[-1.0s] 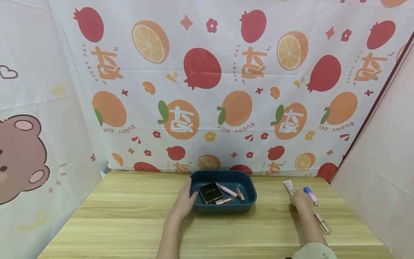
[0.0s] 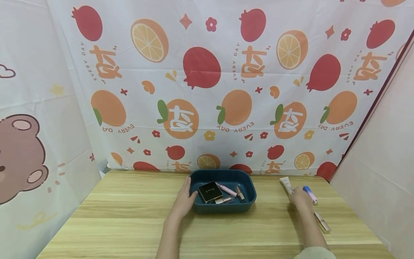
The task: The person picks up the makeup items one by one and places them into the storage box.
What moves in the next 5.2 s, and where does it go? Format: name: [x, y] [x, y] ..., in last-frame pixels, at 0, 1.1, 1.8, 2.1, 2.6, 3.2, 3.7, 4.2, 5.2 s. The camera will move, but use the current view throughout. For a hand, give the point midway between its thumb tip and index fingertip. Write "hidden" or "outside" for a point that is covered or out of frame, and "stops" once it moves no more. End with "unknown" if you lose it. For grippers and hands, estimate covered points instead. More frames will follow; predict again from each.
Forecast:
white cosmetic tube: [289, 187] [283, 184] [281, 183] [280, 183] [278, 182] [276, 182] [273, 181] [270, 180] [259, 179]
right hand: [285, 197] [279, 192] [277, 193] [277, 192] [275, 192] [273, 191] [269, 190] [266, 189] [257, 187]

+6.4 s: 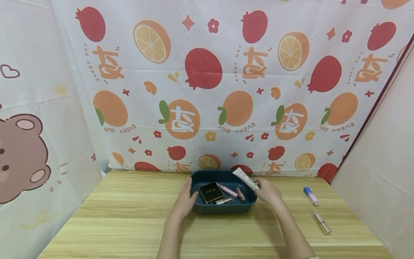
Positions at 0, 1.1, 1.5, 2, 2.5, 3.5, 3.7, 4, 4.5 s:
white cosmetic tube: [246, 179] [233, 180] [228, 181] [222, 185] [221, 187] [222, 203] stops
right hand: [245, 188] [231, 186] [225, 186] [220, 189] [219, 192] [221, 190] [222, 190] [223, 190] [226, 189]

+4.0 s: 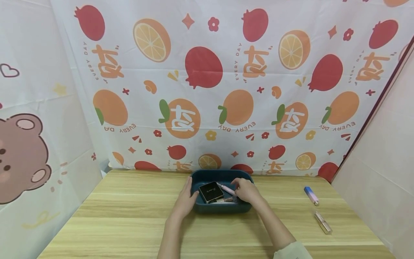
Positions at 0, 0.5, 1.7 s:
right hand: [223, 190] [226, 188] [262, 187]

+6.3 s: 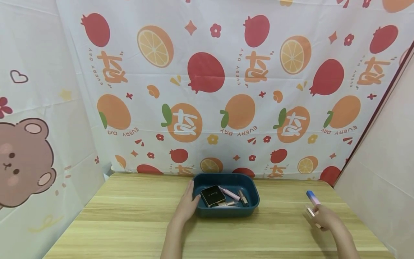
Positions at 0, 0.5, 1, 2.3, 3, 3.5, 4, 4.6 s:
metallic gold lipstick: [314, 217] [308, 212] [302, 210] [300, 208] [297, 205] [295, 203] [291, 201] [288, 200]
right hand: [303, 218] [299, 216] [293, 215] [291, 212] [289, 211] [287, 209] [283, 207] [281, 205]

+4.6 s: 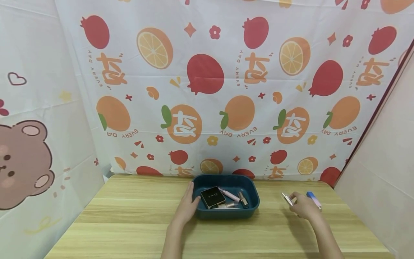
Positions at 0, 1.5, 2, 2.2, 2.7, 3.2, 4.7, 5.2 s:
metallic gold lipstick: [289, 201] [281, 198] [277, 197] [275, 196] [270, 194] [266, 192] [249, 188] [245, 187]
right hand: [281, 206] [273, 203] [268, 201] [266, 201] [261, 199] [256, 197] [240, 193] [236, 192]

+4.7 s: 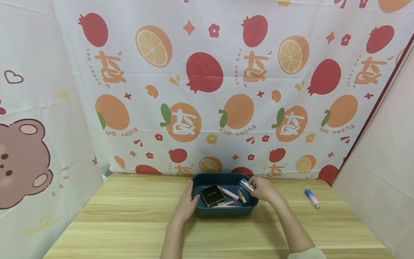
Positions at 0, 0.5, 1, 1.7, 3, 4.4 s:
metallic gold lipstick: [248, 186] [244, 186] [241, 185] [236, 184] [231, 189] [231, 189]
right hand: [239, 191] [235, 190] [231, 188] [227, 188] [224, 187] [228, 183]

